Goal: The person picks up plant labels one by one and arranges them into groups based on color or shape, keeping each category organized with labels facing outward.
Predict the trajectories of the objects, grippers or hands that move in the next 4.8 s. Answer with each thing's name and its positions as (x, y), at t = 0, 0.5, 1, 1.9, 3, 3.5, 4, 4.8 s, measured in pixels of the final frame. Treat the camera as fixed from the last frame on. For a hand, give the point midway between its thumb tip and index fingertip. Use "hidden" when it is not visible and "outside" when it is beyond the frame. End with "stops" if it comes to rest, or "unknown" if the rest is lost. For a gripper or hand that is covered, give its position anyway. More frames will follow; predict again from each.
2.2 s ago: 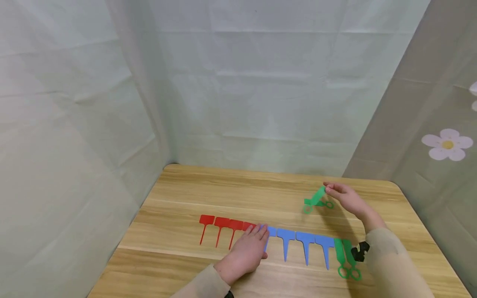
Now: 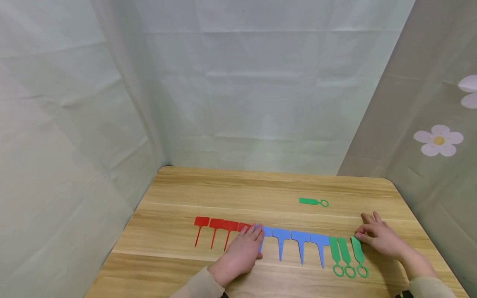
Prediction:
right hand: (350, 238) (347, 238) (348, 238) (348, 240) (346, 238) (338, 231) (321, 221) (295, 202)

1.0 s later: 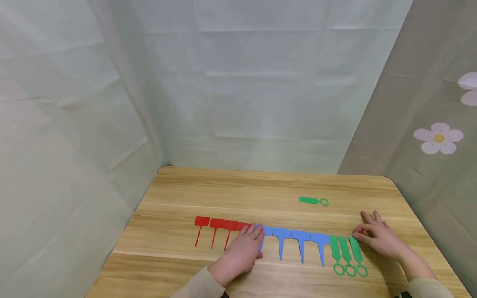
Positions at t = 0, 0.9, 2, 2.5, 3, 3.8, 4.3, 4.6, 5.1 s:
right hand: (348, 237) (348, 239) (346, 236) (338, 230) (321, 220) (295, 202) stops

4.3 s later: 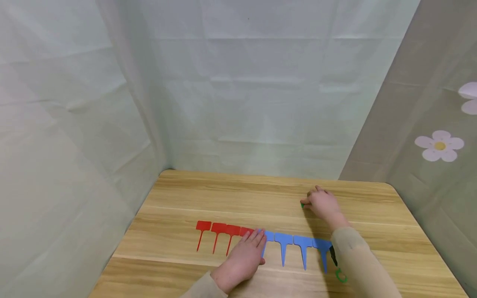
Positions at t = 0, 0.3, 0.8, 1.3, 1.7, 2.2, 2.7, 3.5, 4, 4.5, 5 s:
green plant label with ring: (309, 206) (311, 206) (314, 207) (317, 208) (318, 208) (313, 207) (308, 207) (311, 213) (311, 212) (316, 212) (321, 215)
right hand: (295, 206) (296, 206) (295, 206) (297, 204) (297, 205) (298, 205) (300, 203) (295, 208) (297, 205) (306, 204) (312, 204)

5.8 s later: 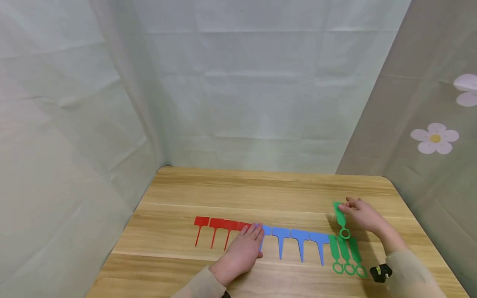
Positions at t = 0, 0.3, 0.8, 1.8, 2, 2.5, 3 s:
green plant label with ring: (341, 220) (355, 230) (372, 249) (370, 258) stops
right hand: (333, 209) (347, 218) (363, 236) (362, 245) stops

